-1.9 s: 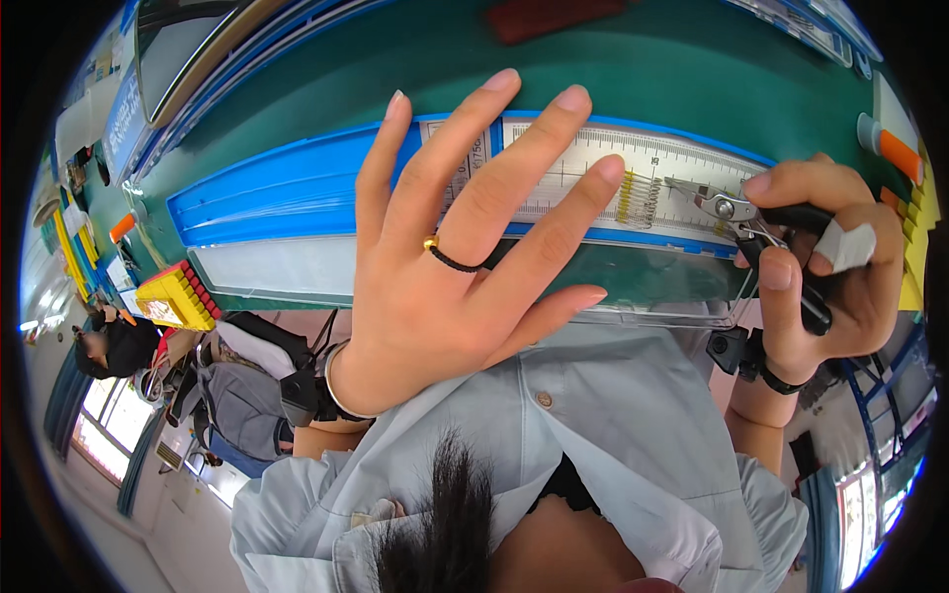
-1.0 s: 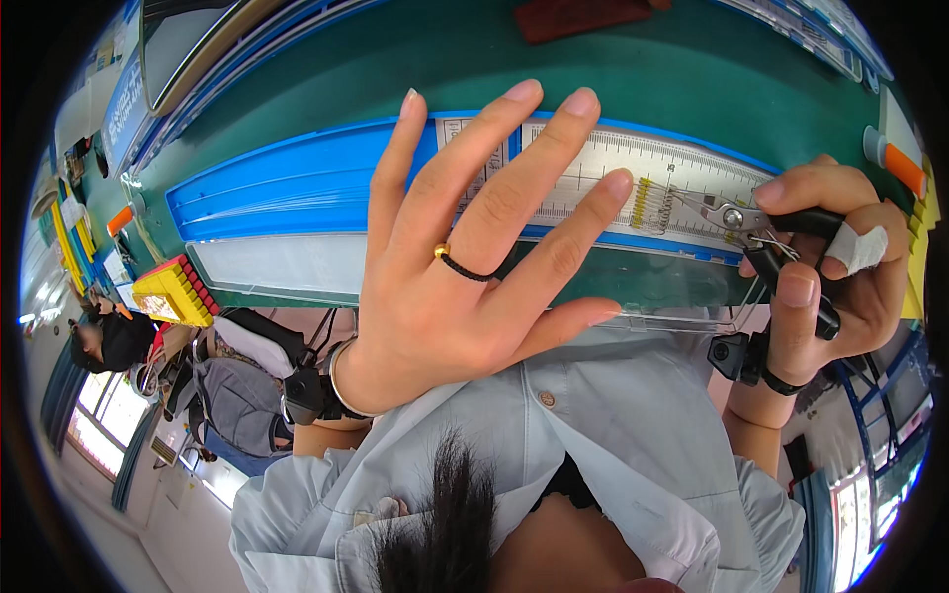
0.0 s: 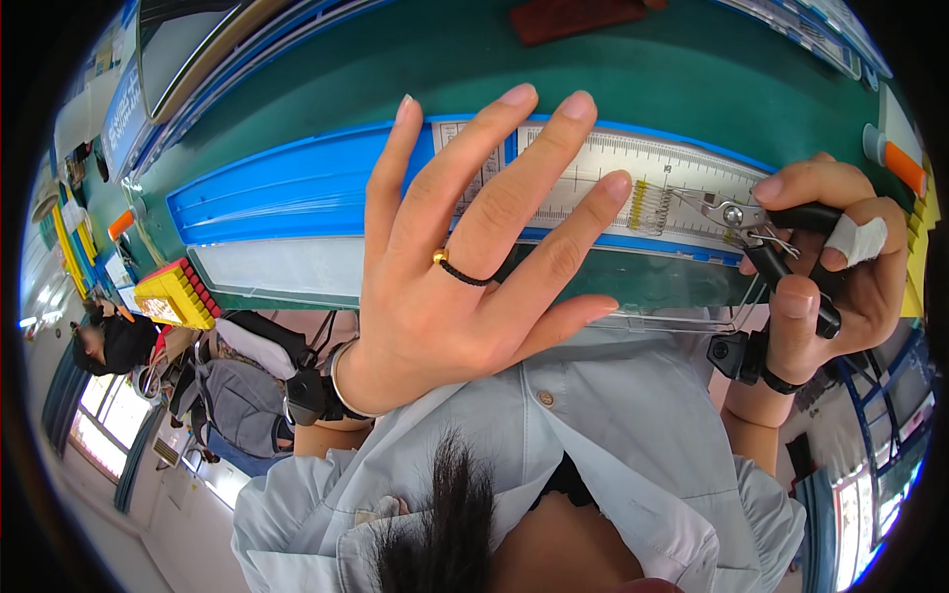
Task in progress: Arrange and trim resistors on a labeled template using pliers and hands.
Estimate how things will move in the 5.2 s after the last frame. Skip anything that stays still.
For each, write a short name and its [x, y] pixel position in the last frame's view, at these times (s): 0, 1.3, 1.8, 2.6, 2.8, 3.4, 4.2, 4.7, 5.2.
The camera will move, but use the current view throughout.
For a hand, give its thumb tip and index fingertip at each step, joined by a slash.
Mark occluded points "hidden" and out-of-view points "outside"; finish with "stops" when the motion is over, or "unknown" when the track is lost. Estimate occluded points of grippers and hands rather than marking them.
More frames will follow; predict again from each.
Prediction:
left hand: [607, 315]/[597, 187] [603, 299]/[610, 188] [571, 267]/[620, 194] unknown
right hand: [786, 286]/[831, 241] [791, 254]/[827, 247] [794, 262]/[819, 248] [807, 256]/[824, 246] [808, 253]/[829, 249] [789, 254]/[825, 264] [790, 256]/[825, 264] [797, 250]/[829, 264] [789, 245]/[828, 268]

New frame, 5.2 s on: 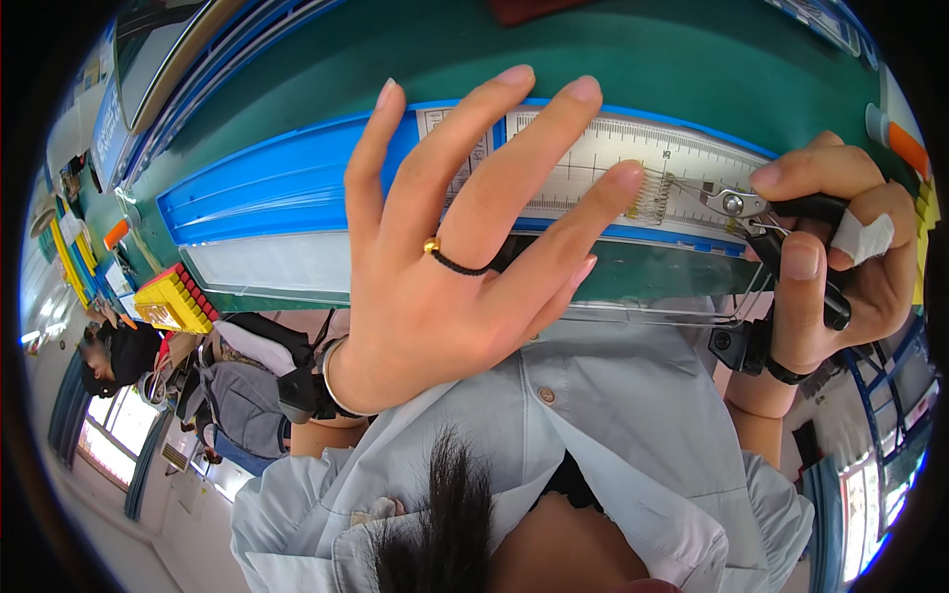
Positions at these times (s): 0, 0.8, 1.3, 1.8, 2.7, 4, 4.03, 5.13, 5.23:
black-handled cutting pliers: [770, 227] [772, 230] [773, 228] [792, 231] [784, 230] [779, 231] stops
left hand: [549, 241]/[612, 176] [577, 257]/[594, 165] [570, 253]/[597, 165] [571, 259]/[593, 165] [565, 250]/[609, 170] [554, 242]/[618, 176] [556, 243]/[618, 176] [575, 263]/[619, 165] [573, 262]/[620, 167]
right hand: [797, 229]/[837, 254] [785, 235]/[840, 260] [782, 273]/[838, 244] [821, 238]/[854, 254] [810, 245]/[844, 252] [810, 241]/[836, 247] [809, 240]/[839, 248] [797, 217]/[838, 248] [795, 221]/[837, 254]

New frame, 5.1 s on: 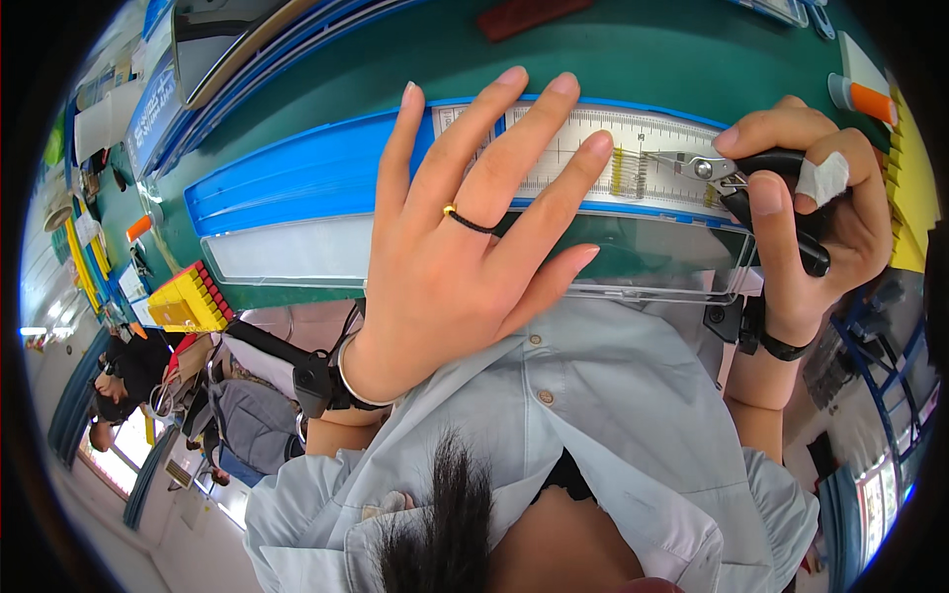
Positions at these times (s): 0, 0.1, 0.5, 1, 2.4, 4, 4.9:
left hand: [569, 246]/[600, 152] [568, 246]/[601, 153] [584, 248]/[586, 153] [609, 263]/[599, 163] [591, 240]/[581, 150] [270, 235]/[207, 216] [247, 224]/[209, 194]
right hand: [758, 170]/[805, 194] [756, 173]/[805, 200] [754, 189]/[810, 207] [748, 203]/[821, 187] [768, 181]/[818, 195] [899, 221]/[910, 207] [923, 261]/[928, 267]

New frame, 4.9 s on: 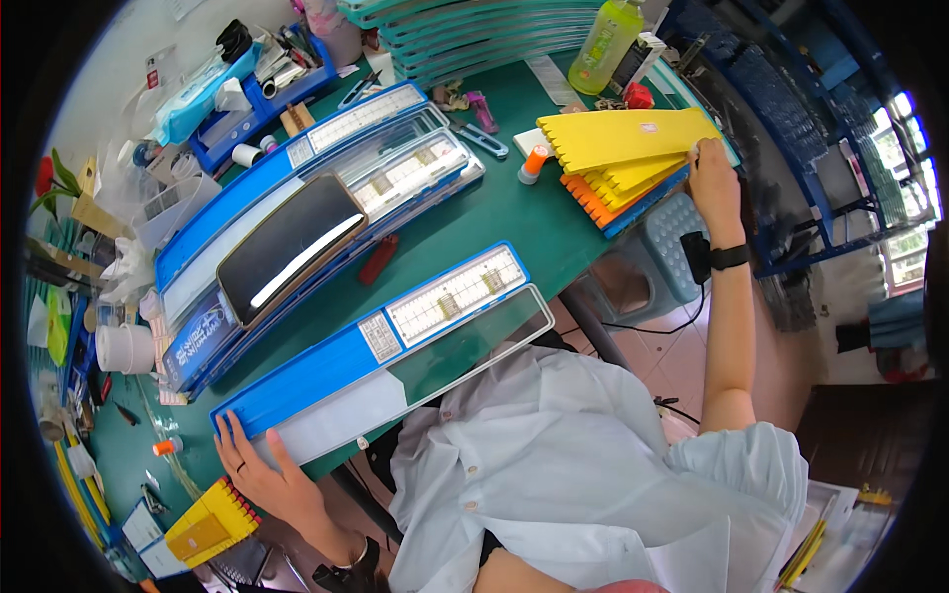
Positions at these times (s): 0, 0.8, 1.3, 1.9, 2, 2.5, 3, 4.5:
black-handled cutting pliers: hidden hidden hidden [900, 291] [891, 281] [577, 247] [448, 342] [435, 365]
fishing hook with yellow wrap and short line: hidden hidden hidden hidden hidden [530, 250] [423, 381] [406, 405]
right hand: [692, 155]/[700, 150] [691, 146]/[698, 143] [743, 130]/[739, 128] unknown

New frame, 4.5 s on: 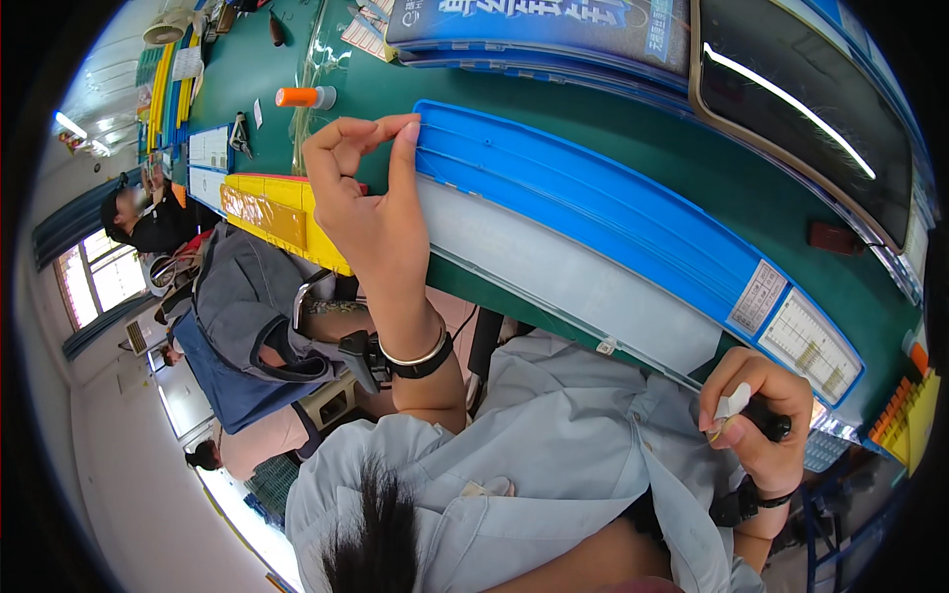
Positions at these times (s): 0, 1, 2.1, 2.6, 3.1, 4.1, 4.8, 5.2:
black-handled cutting pliers: [764, 420] [828, 414] [872, 409] [857, 394] [851, 394] stops
fishing hook with yellow wrap and short line: [716, 433] hidden [860, 284] stops
left hand: [409, 127]/[370, 131] [776, 330]/[815, 312] [798, 324]/[820, 324] [800, 339]/[817, 336] [755, 432]/[778, 336] [779, 414]/[780, 325] [771, 411]/[784, 323] [767, 414]/[786, 329]
right hand: [724, 427]/[727, 420] [827, 369]/[842, 359] [871, 428]/[895, 388] [863, 414]/[878, 401] [870, 385]/[877, 409] stops

